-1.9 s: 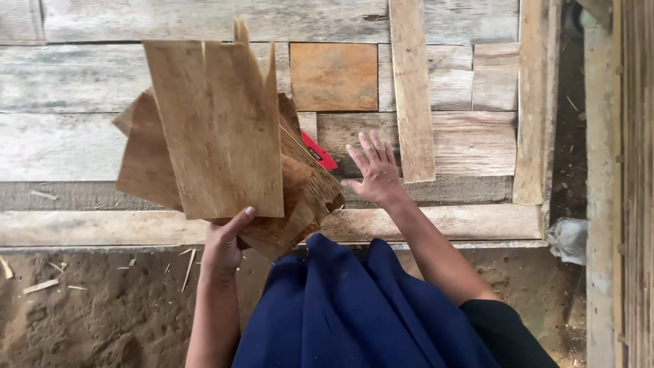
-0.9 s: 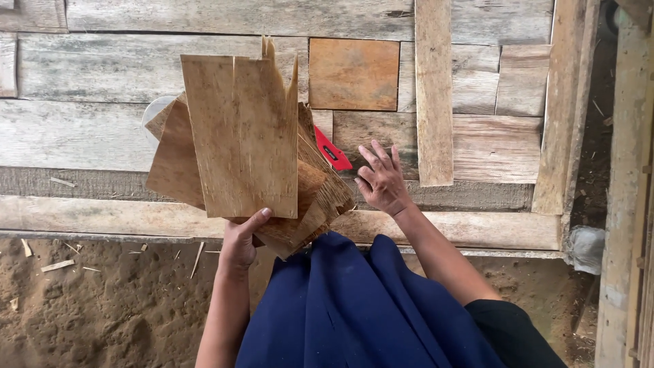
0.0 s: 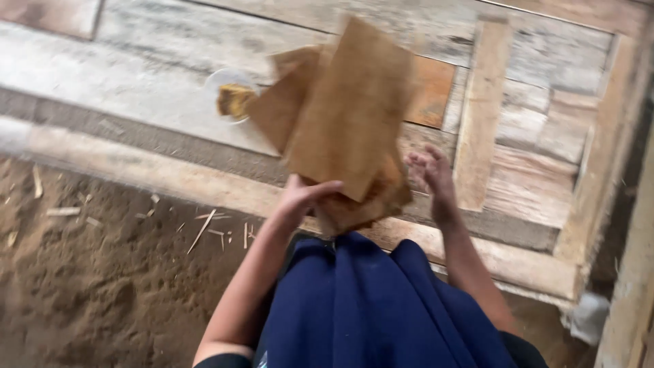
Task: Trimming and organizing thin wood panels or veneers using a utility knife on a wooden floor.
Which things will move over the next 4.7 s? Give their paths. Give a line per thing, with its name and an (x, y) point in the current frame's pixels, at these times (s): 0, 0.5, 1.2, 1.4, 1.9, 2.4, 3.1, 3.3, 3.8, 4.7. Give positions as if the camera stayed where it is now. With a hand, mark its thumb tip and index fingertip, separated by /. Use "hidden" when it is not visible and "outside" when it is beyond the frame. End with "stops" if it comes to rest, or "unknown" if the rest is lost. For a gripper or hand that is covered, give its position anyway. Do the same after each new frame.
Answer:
stack of brown veneer scraps: (342, 128) (380, 158) (219, 206) (167, 208) (36, 157) outside outside outside outside outside
left hand: (338, 188)/(328, 166) (374, 209)/(367, 176) (234, 234)/(241, 194) (194, 230)/(187, 198) (89, 184)/(75, 144) (54, 111)/(70, 94) outside outside outside outside
right hand: (429, 167)/(430, 147) (420, 180)/(433, 150) (307, 209)/(319, 168) (250, 219)/(261, 184) (155, 161)/(174, 130) (95, 89)/(132, 69) outside outside outside outside

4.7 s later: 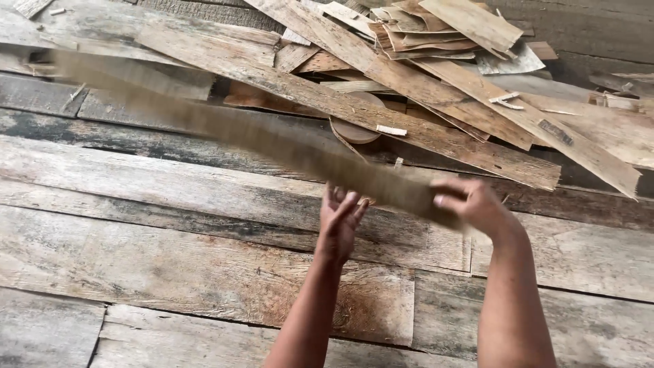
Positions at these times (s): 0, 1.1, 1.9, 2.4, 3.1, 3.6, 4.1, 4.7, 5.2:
long dark speckled veneer strip: (261, 135) (193, 212) (216, 326) (426, 334) outside outside outside outside outside
long pale veneer strip: (347, 107) (335, 119) (201, 278) (299, 254) stops
small clear plastic cup: outside outside outside (598, 354) (633, 309) stops
red utility knife: outside outside outside outside outside outside outside outside (554, 355)
short light wooden plank: outside outside outside outside outside outside outside (572, 231) (418, 240)
left hand: (355, 197)/(333, 174) (323, 243)/(317, 226) (265, 355)/(259, 336) (420, 367)/outside outside outside outside outside outside
right hand: (437, 204)/(427, 192) (405, 180)/(418, 158) (356, 315)/(356, 291) (581, 363)/(579, 354) outside outside outside outside outside/(562, 347)

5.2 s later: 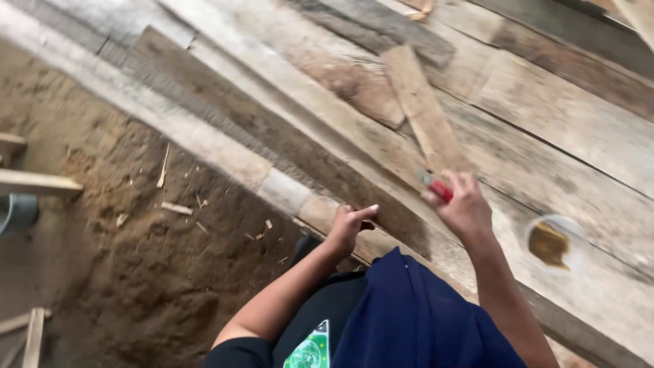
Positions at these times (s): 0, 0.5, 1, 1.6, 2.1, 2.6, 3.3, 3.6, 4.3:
long dark speckled veneer strip: (286, 148) (291, 148) (293, 138) (317, 151) (324, 156) (312, 147) (225, 103) (188, 83) (134, 37)
red utility knife: (440, 189) (363, 205) (368, 194) (447, 223) (468, 237) (446, 223) (350, 160) (309, 133) (237, 87)
short light wooden plank: (427, 118) (453, 132) stops
left hand: (374, 210)/(370, 212) (320, 182)/(309, 180) (311, 175)/(303, 156) (343, 180)/(340, 157) (353, 188)/(347, 161) (349, 180)/(342, 156) (274, 141)/(264, 122) (237, 118)/(229, 104) (177, 74)/(171, 62)
right hand: (422, 199)/(442, 175) (361, 217)/(367, 179) (365, 206)/(372, 171) (440, 230)/(450, 226) (450, 245)/(461, 247) (427, 226)/(438, 227) (335, 168)/(346, 167) (293, 140)/(305, 135) (223, 94)/(236, 88)

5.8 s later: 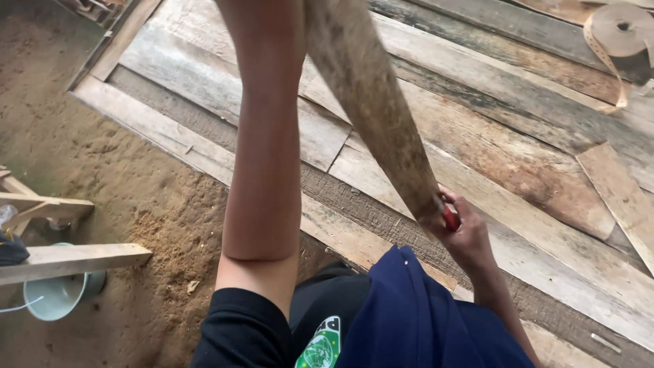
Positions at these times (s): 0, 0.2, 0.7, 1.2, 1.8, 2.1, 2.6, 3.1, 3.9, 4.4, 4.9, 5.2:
long dark speckled veneer strip: (363, 87) (303, 100) (317, 186) (304, 175) (323, 177) (324, 175) (338, 174) (338, 202) (338, 202) (336, 179) (358, 185) (336, 174)
red utility knife: (450, 217) (452, 232) (408, 243) (412, 237) (450, 263) (451, 262) (440, 229) (409, 195) (412, 210) (425, 237) (431, 250) (408, 233)
right hand: (417, 221)/(437, 187) (437, 239)/(456, 200) (410, 252)/(413, 222) (406, 243)/(417, 222) (437, 272)/(450, 260) (439, 272)/(452, 261) (432, 232)/(436, 226) (404, 204)/(410, 189) (399, 218)/(416, 196) (416, 243)/(426, 241) (432, 261)/(433, 255) (410, 245)/(413, 239)

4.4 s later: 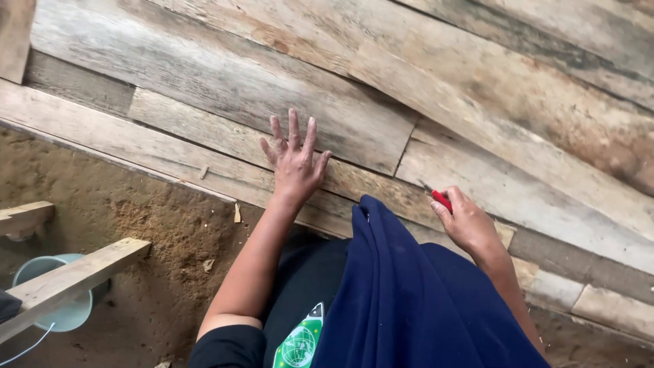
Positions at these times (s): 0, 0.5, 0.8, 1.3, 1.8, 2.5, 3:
long dark speckled veneer strip: (327, 172) (351, 167) (323, 165) (280, 154) (271, 147) stops
red utility knife: (439, 198) (448, 207) (420, 198) (376, 183) (364, 176) stops
left hand: (329, 152)/(312, 120) (358, 172)/(339, 143) (356, 173)/(335, 145) (344, 167)/(311, 147) (334, 161)/(302, 148) (331, 163)/(297, 149) (331, 161)/(297, 147)
right hand: (434, 208)/(442, 201) (454, 218)/(451, 210) (427, 211)/(426, 202) (388, 193)/(387, 184) (373, 184)/(373, 177) stops

